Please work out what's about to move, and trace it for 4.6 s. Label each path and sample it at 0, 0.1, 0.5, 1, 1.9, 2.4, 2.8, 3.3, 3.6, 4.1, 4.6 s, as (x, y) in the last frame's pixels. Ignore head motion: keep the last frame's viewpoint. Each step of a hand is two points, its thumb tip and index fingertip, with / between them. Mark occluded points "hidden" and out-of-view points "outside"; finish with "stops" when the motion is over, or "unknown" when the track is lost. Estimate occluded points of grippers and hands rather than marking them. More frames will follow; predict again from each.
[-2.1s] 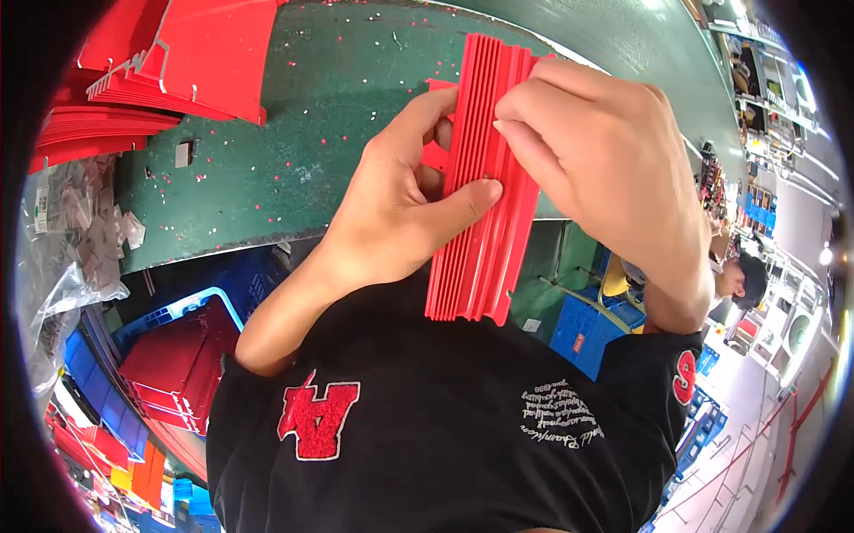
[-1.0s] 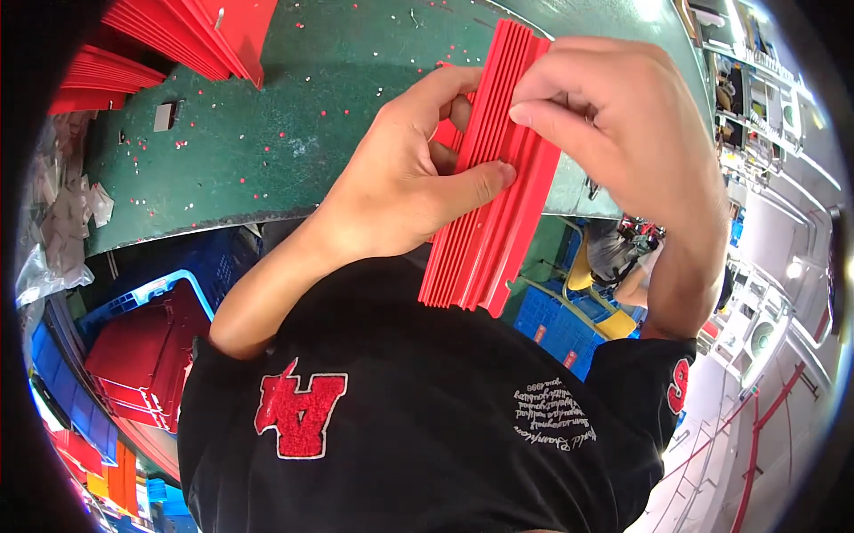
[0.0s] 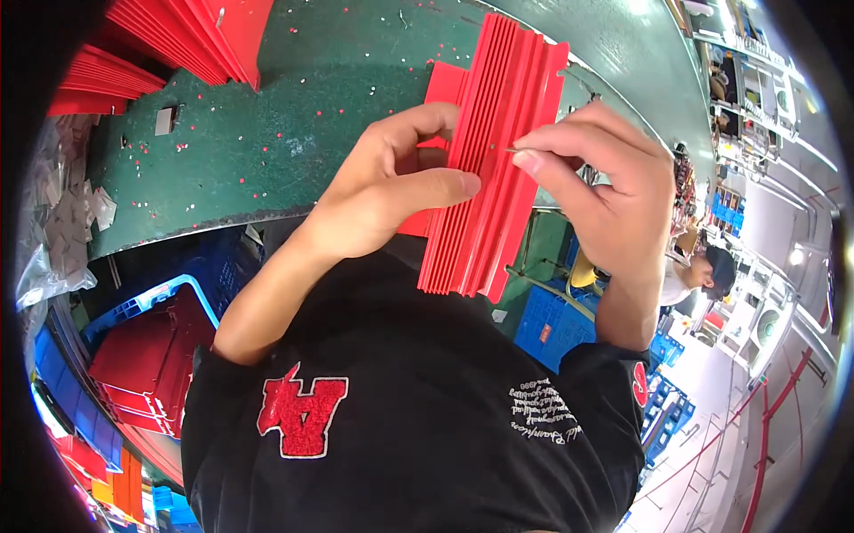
red ribbed metal housing: (491, 160) (491, 160) (486, 166) (485, 158) (481, 153) (488, 153) (488, 158) (488, 158) (488, 158) (488, 108) (395, 0)
red circuit board with black end panels: hidden hidden hidden hidden (639, 187) (639, 187) (639, 187) (639, 187) (639, 187) (639, 187) (619, 174)
small metal pin: (511, 149) (505, 148) hidden hidden (494, 128) (499, 170) (504, 238) hidden hidden hidden hidden
left hand: (484, 175)/(493, 133) (477, 177)/(490, 140) (476, 175)/(488, 137) (468, 127)/(478, 144) (488, 72)/(479, 58) (459, 74)/(454, 90) (323, 217)/(314, 174) (289, 265)/(302, 257) (156, 154)/(140, 160) (413, 164)/(407, 139) (358, 75)/(361, 20)
right hand: (537, 154)/(536, 138) (532, 154)/(530, 141) (518, 142)/(519, 130) (549, 113)/(554, 110) (502, 155)/(537, 134) (491, 123)/(497, 115) (522, 232)/(543, 222) (359, 331)/(361, 318) (410, 267)/(527, 237) (533, 106)/(532, 93) (622, 201)/(612, 202)

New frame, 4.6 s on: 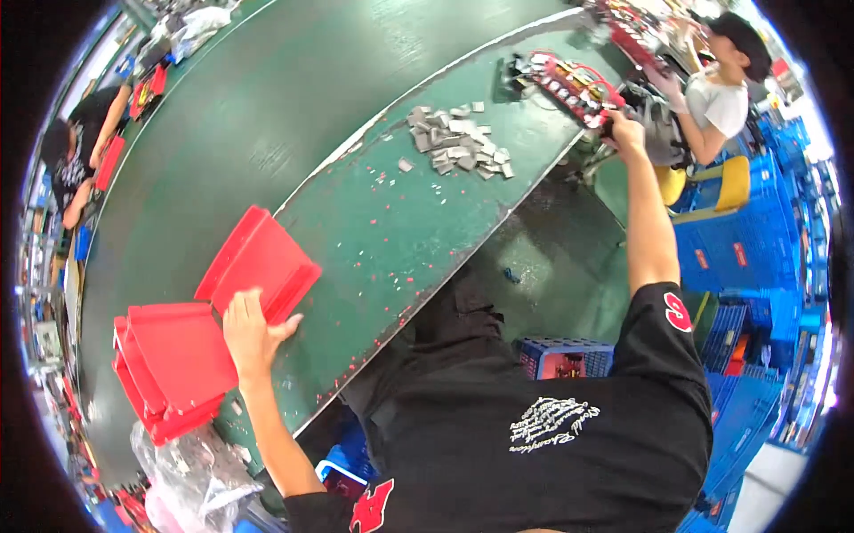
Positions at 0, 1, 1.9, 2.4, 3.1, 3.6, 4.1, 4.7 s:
red circuit board with black end panels: (571, 91) (387, 266) (381, 266) (381, 266) (381, 266) (383, 270) (385, 268) (390, 257)
left hand: (295, 315)/(260, 299) (321, 307)/(286, 308) (373, 153)/(371, 147) (327, 350)/(323, 341) (385, 371)/(383, 356) (372, 318)/(368, 312) (376, 316)/(366, 321) (400, 175)/(390, 170)
right hand: (601, 105)/(600, 116) (449, 220)/(465, 215) (467, 158)/(474, 149) (436, 337)/(425, 321) (316, 337)/(320, 348) (424, 310)/(416, 297) (395, 309)/(397, 295) (393, 311)/(413, 262)

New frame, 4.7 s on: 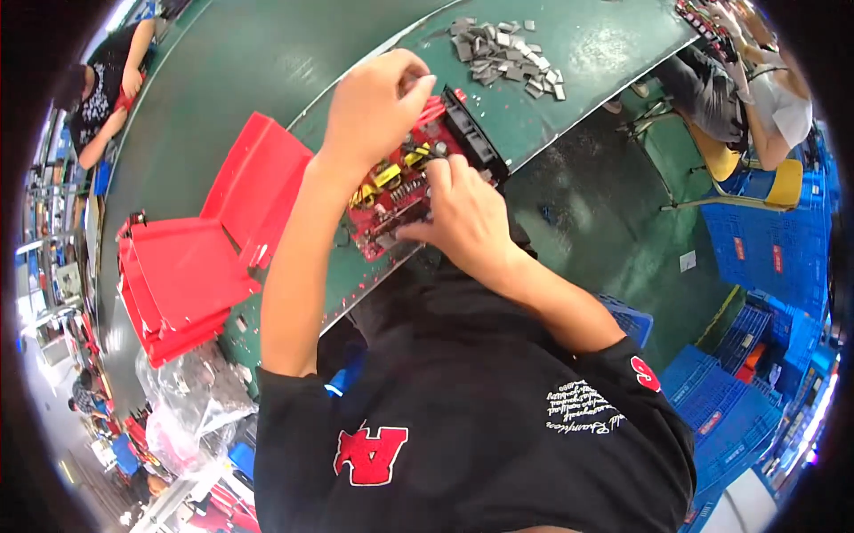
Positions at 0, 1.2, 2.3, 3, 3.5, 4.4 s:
left hand: (432, 84)/(421, 80) (314, 197)/(304, 186) (421, 227)/(414, 221) (418, 229)/(402, 207) (414, 223)/(403, 207) (415, 218)/(404, 200)
right hand: (412, 233)/(439, 181) (525, 61)/(524, 56) (562, 51)/(561, 45) (533, 61)/(534, 60) (504, 171)/(494, 150) (450, 202)/(460, 160)

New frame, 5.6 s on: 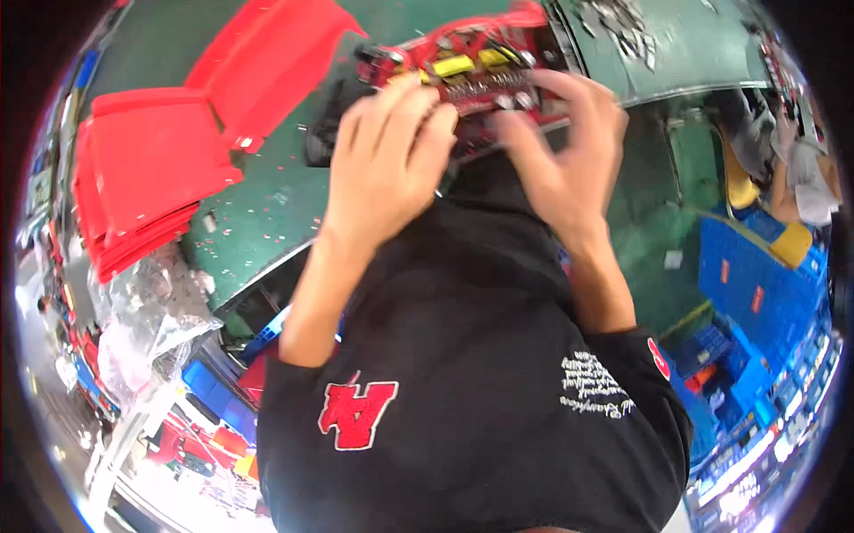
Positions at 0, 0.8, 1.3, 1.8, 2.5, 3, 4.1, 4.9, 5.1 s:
red ribbed metal housing: (271, 64) (310, 63) (343, 100) (332, 94) (341, 103) (341, 103) (341, 103) (329, 112) (337, 111)
red circuit board with black end panels: (467, 80) (598, 73) (620, 100) (621, 94) (541, 43) (516, 73) (500, 59) (477, 61) (466, 67)
left hand: (436, 129)/(440, 114) (338, 94)/(335, 80) (327, 34)/(302, 28) (362, 105)/(357, 120) (364, 101)/(365, 60) (356, 105)/(348, 82) (372, 119)/(361, 97) (285, 151)/(269, 156) (287, 154)/(270, 155)
right hand: (516, 113)/(546, 74) (702, 98)/(688, 92) (700, 126)/(682, 121) (697, 126)/(677, 116) (650, 73)/(641, 76) (613, 72)/(609, 74) (598, 52)/(594, 57) (564, 19)/(576, 33) (555, 28)/(567, 40)

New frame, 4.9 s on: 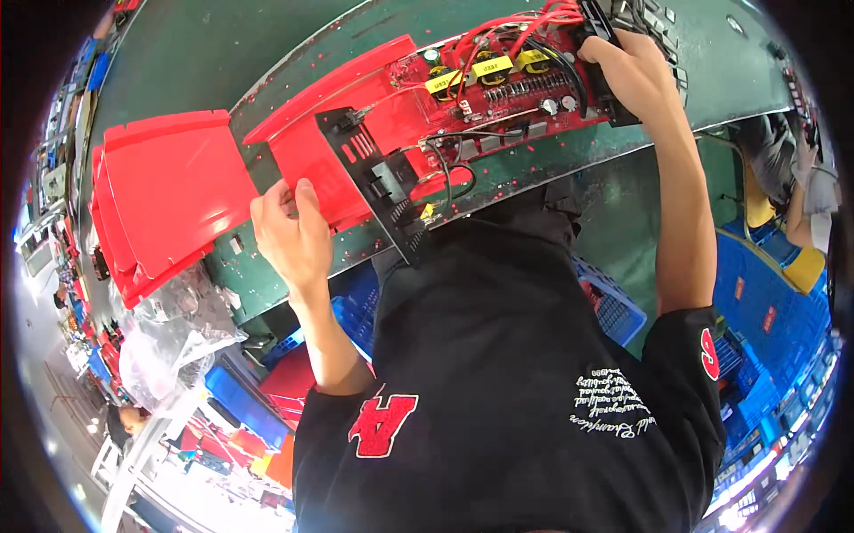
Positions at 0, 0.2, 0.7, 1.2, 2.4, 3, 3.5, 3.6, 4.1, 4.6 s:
red ribbed metal housing: (350, 140) (357, 139) (355, 136) (358, 139) (352, 143) (313, 179) (366, 97) (374, 43) outside hidden
red circuit board with black end panels: (500, 87) (486, 93) (431, 113) (368, 137) (367, 140) (319, 189) (352, 97) (361, 37) outside hidden
left hand: (306, 180)/(290, 182) (308, 183)/(291, 181) (306, 197)/(297, 182) (281, 208)/(291, 192) (395, 178)/(351, 62) (379, 203)/(307, 87) (282, 289)/(284, 290) (304, 260)/(305, 263) (327, 240)/(329, 245) (302, 223)/(301, 216)
right hand: (590, 45)/(602, 57) (581, 54)/(592, 65) (522, 57)/(543, 68) (468, 96)/(505, 26) (454, 117)/outside (433, 146)/(419, 171) (454, 93)/(433, 109) (459, 33)/(438, 54) outside outside

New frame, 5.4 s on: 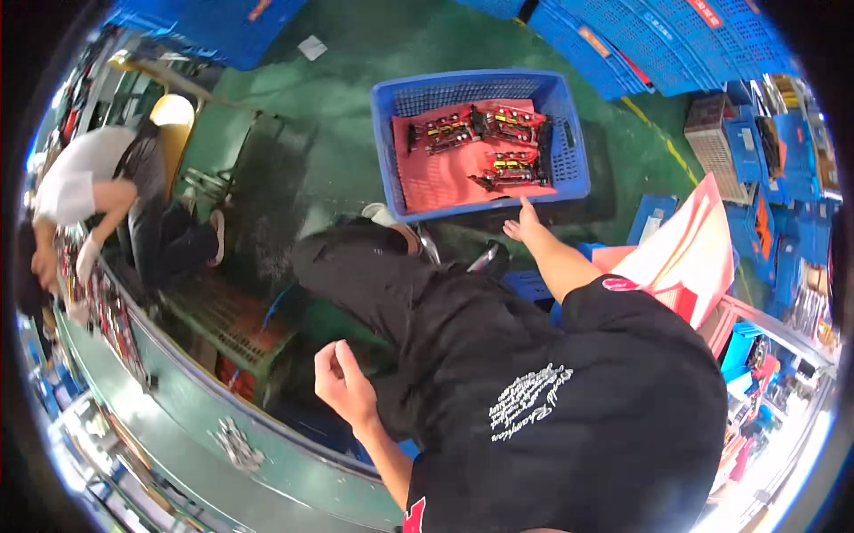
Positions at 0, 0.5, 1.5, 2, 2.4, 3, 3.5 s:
blue plastic crate with pink liner: (480, 144) (478, 143) (401, 128) (390, 115) (374, 118) (384, 152) (384, 152)
red circuit board with black end panels: (447, 132) (447, 132) (447, 132) (382, 124) (369, 125) (297, 155) (342, 528)
left hand: (344, 344)/(345, 344) (393, 182)/(370, 180) (360, 195)/(355, 205) (361, 179)/(359, 185) (360, 179)/(351, 187) (338, 381)/(351, 363) (393, 531)/(393, 520)
right hand: (522, 193)/(519, 208) (522, 204)/(525, 202) (418, 119)/(429, 119) (413, 93)/(430, 90) (398, 102)/(415, 100) (378, 74)/(400, 80) (287, 455)/(284, 431)

